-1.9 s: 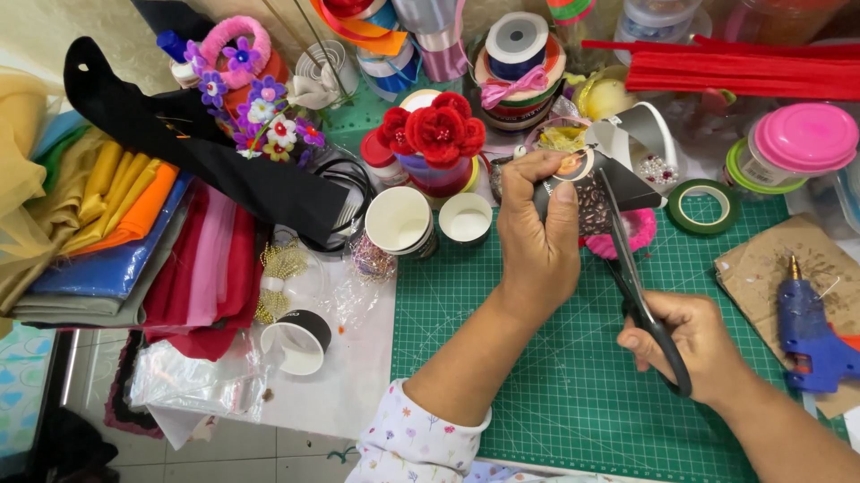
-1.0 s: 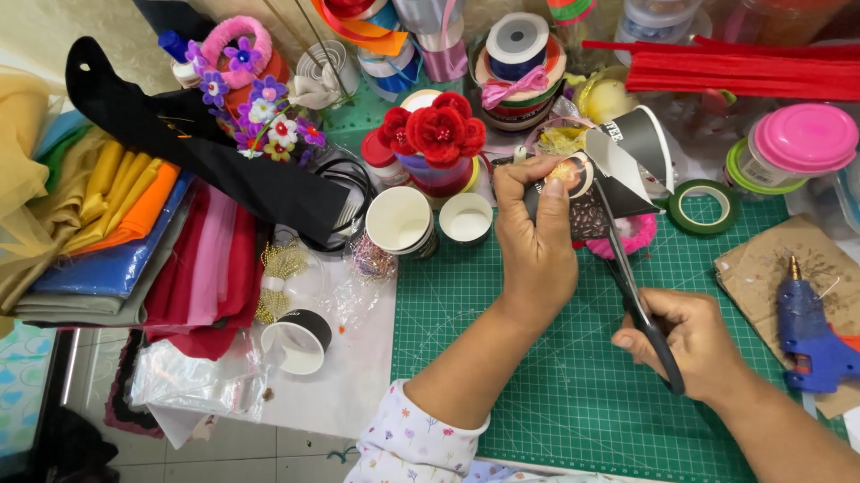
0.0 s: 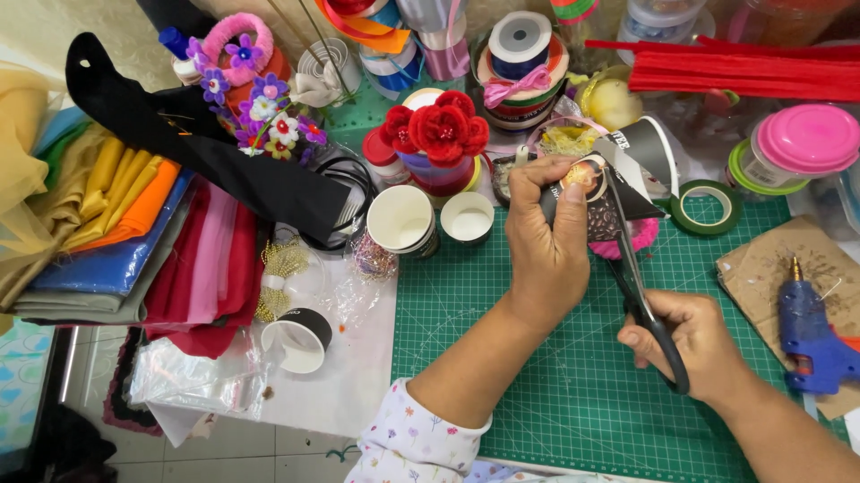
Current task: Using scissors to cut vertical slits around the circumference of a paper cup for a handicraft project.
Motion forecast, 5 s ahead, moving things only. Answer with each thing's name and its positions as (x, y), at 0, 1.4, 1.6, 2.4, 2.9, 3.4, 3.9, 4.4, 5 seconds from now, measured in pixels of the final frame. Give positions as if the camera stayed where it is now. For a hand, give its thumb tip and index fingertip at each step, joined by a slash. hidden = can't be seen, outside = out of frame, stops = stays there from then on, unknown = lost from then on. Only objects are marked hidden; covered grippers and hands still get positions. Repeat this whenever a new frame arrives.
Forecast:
left hand: (573, 185)/(568, 175) (550, 181)/(555, 170) (549, 180)/(554, 169) (572, 186)/(567, 174) (586, 193)/(577, 180) (586, 193)/(577, 179) (586, 200)/(564, 175) (578, 194)/(574, 162) (599, 212)/(572, 176)
right hand: (621, 332)/(631, 342) (613, 334)/(628, 341) (614, 334)/(632, 344) (618, 332)/(635, 328) (620, 323)/(650, 319) (621, 323)/(648, 327) (622, 324)/(650, 336) (620, 319)/(660, 320) (612, 321)/(673, 309)

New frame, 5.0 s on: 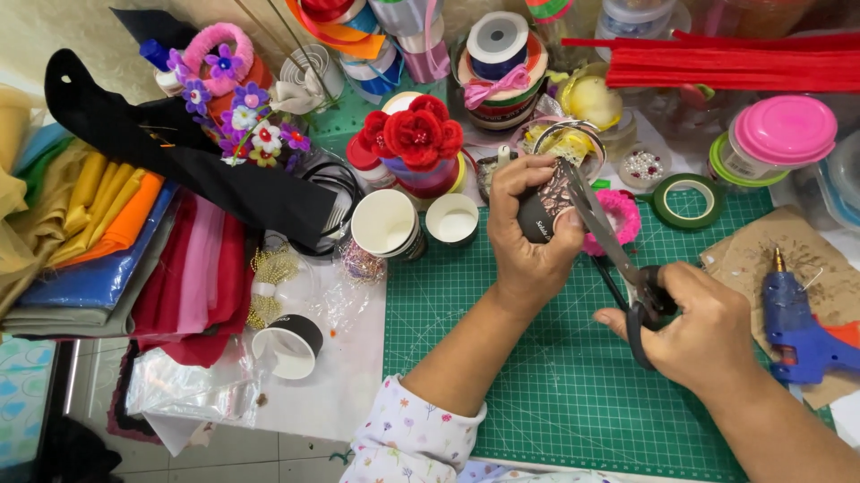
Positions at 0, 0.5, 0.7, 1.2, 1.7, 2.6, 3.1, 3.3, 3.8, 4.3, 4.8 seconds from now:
black printed paper coffee cup: (550, 205) (546, 206) (544, 207) (538, 206) (539, 206) (539, 202) (551, 188) (544, 184) (543, 181) (549, 182) (564, 199)
black-handled scissors: (630, 275) (628, 276) (628, 277) (625, 280) (626, 280) (630, 278) (642, 278) (656, 264) (653, 264) (646, 267) (637, 276)
left hand: (574, 211)/(547, 176) (573, 214)/(543, 178) (573, 213)/(540, 179) (565, 213)/(533, 182) (567, 214)/(533, 182) (568, 215)/(535, 181) (538, 188)/(534, 162) (503, 177)/(525, 151) (499, 156)/(535, 148) (517, 158)/(551, 149) (540, 186)/(558, 157)
right hand: (599, 317)/(658, 304) (599, 319)/(667, 316) (600, 320)/(666, 319) (597, 326)/(649, 309) (597, 321)/(663, 320) (599, 316)/(670, 318) (610, 310)/(656, 315) (623, 297)/(650, 297) (620, 297)/(654, 294) (616, 299)/(637, 300) (605, 311)/(638, 301)

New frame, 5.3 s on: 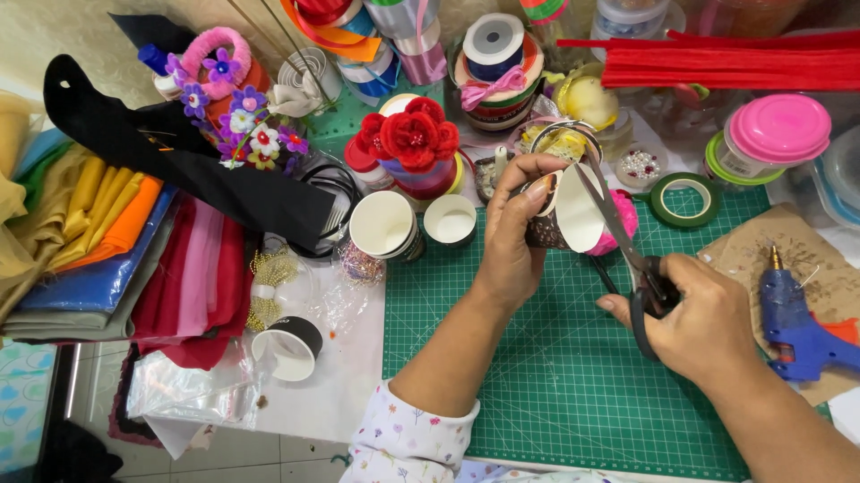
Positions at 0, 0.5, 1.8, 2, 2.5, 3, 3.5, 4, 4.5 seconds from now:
black printed paper coffee cup: (566, 209) (562, 209) (554, 199) stops
left hand: (542, 188)/(561, 168) (537, 186)/(556, 169) (524, 175)/(546, 158) (530, 178)/(552, 165) (518, 171)/(548, 162) (527, 171)/(547, 159) stops
right hand: (602, 304)/(669, 302) (605, 302)/(673, 304) (609, 298)/(679, 301) (609, 300)/(676, 300) (608, 298)/(684, 307) (609, 297)/(682, 302) (612, 294)/(688, 307) (608, 299)/(679, 300) (609, 300)/(682, 307)

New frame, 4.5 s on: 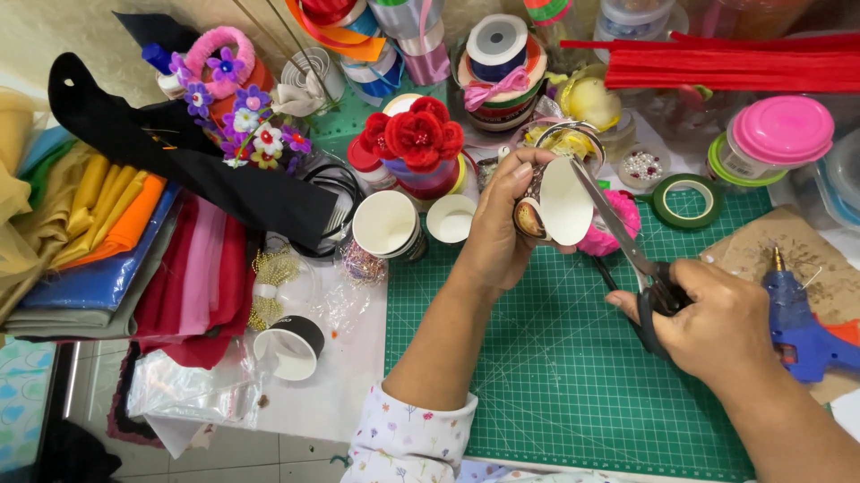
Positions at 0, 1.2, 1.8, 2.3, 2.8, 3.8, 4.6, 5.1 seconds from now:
black printed paper coffee cup: (555, 203) (549, 204) (551, 207) (560, 185) (561, 201) (571, 214) (549, 209) (563, 196)
left hand: (531, 171)/(553, 163) (524, 169)/(552, 164) (523, 169)/(556, 168) (530, 166)/(553, 146) (532, 177)/(560, 163) (548, 178)/(576, 178) (516, 167)/(566, 173) (531, 172)/(555, 156)
right hand: (611, 302)/(684, 309) (610, 304)/(687, 314) (611, 303)/(679, 313) (618, 307)/(647, 323) (611, 306)/(660, 304) (609, 303)/(672, 304) (611, 305)/(681, 309) (612, 303)/(669, 296)

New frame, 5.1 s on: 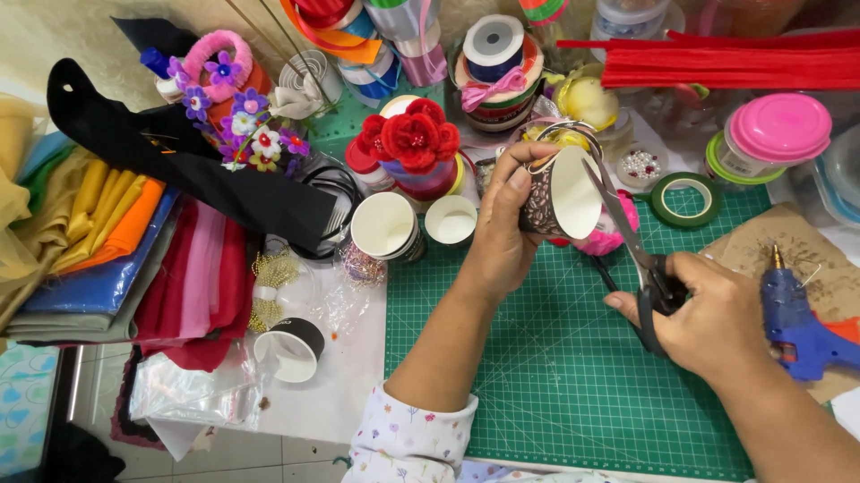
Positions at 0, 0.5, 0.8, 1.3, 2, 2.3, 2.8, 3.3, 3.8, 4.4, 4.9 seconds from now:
black printed paper coffee cup: (559, 196) (566, 203) (562, 204) (551, 201) (554, 203) (551, 196) (543, 178) (557, 178) (580, 200) stops
black-handled scissors: (644, 266) (645, 267) (646, 268) (644, 270) (645, 266) (671, 265) (652, 268) (640, 267) (633, 273) stops
left hand: (526, 172)/(551, 156) (533, 178)/(559, 164) (525, 175)/(557, 165) (520, 169)/(551, 162) (520, 171)/(552, 165) (505, 164)/(557, 159) (490, 159)/(561, 161) (539, 166)/(542, 158) (566, 183)/(565, 180) (576, 192)/(570, 183) (569, 191)/(566, 185)
right hand: (610, 302)/(667, 295) (610, 299)/(677, 301) (611, 299)/(681, 305) (610, 303)/(680, 305) (613, 297)/(686, 307) (637, 293)/(646, 294) (638, 305)/(629, 317) (624, 297)/(624, 318) (614, 303)/(617, 317) (611, 308)/(630, 317) (609, 308)/(641, 321)

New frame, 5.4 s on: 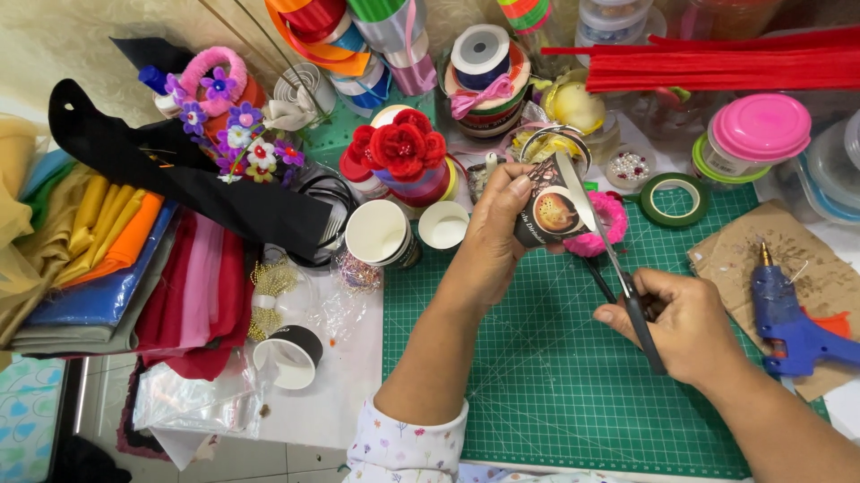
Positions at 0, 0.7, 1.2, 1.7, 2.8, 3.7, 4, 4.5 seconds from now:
black printed paper coffee cup: (551, 204) (539, 202) (532, 204) (540, 211) (535, 212) (517, 282) (510, 272) (532, 273)
black-handled scissors: (623, 279) (619, 279) (617, 281) (618, 279) (616, 281) (635, 264) stops
left hand: (527, 180)/(538, 182) (513, 175)/(539, 172) (506, 174)/(535, 175) (515, 179)/(545, 182) (507, 174)/(545, 186) (497, 279)/(489, 258) (529, 300)/(479, 261) (565, 302)/(530, 241)
right hand: (597, 313)/(628, 324) (594, 317)/(628, 329) (593, 318)/(631, 330) (595, 318)/(623, 323) (593, 318)/(624, 327) (608, 296)/(620, 310) stops

